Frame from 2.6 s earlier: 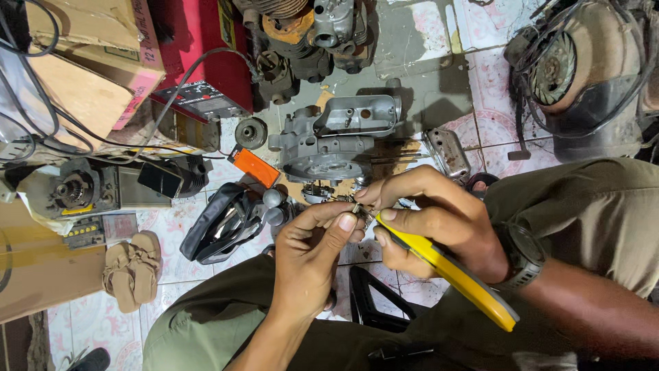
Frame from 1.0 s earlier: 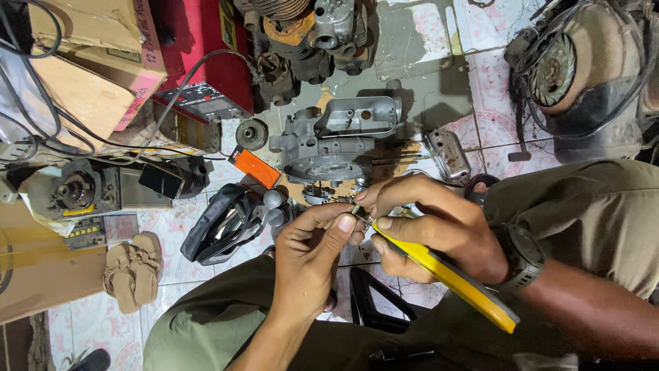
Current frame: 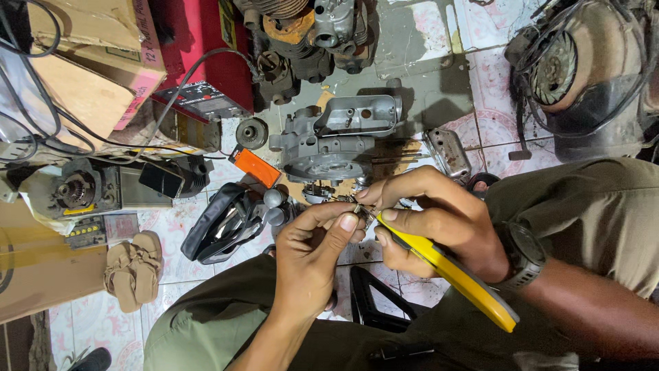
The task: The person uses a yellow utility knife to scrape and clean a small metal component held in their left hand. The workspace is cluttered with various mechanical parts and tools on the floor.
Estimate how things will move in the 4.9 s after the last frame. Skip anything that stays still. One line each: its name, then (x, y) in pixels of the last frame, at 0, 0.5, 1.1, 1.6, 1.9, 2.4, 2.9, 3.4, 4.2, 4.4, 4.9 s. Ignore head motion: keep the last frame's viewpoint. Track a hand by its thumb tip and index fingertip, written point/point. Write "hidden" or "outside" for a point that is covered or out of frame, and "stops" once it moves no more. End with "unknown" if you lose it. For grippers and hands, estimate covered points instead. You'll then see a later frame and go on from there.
right hand: (382, 241)/(382, 217) (381, 245)/(380, 219) (384, 238)/(387, 219) (384, 246)/(384, 222) (382, 246)/(383, 227) (384, 247)/(384, 226) (385, 248)/(386, 228) (388, 248)/(388, 231) (385, 249)/(385, 228) (384, 248)/(383, 223) (392, 239)/(377, 214)

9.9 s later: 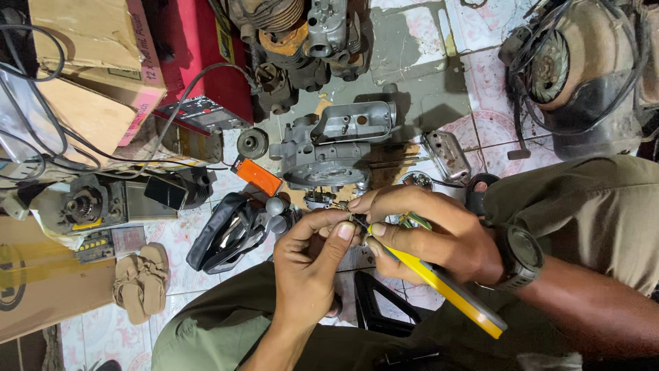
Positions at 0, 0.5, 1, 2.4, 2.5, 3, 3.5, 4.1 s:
small metal component: (351, 217) (351, 218) (352, 217) (350, 217) (350, 217) (349, 216) (349, 216) (338, 211)
left hand: (347, 229)/(349, 217) (348, 228)/(350, 217) (348, 228)/(349, 217) (346, 228)/(347, 217) (346, 228)/(348, 217) (346, 228)/(347, 215) (346, 227)/(347, 216) (334, 218)/(337, 209)
right hand: (390, 238)/(368, 219) (389, 241)/(363, 216) (389, 241)/(362, 215) (387, 240)/(368, 223) (388, 240)/(364, 218) (389, 235)/(370, 216) (389, 239)/(370, 220) (365, 222)/(346, 211)

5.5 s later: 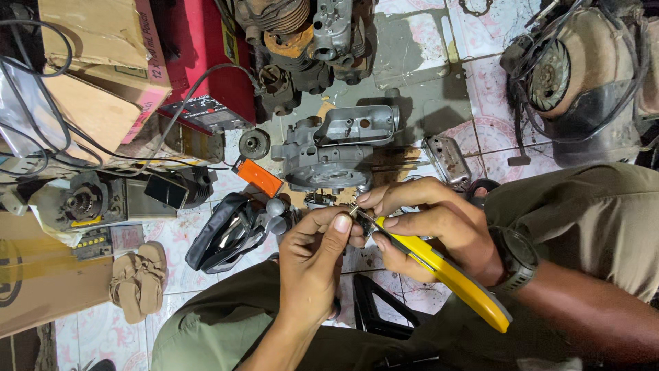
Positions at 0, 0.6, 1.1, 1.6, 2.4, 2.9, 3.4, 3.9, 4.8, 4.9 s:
right hand: (381, 244)/(395, 227) (378, 249)/(391, 231) (376, 249)/(388, 229) (376, 250)/(389, 232) (375, 256)/(385, 233) (378, 255)/(384, 230) (377, 257)/(383, 229) (373, 252)/(381, 228) (375, 254)/(384, 230) (375, 254)/(387, 232)

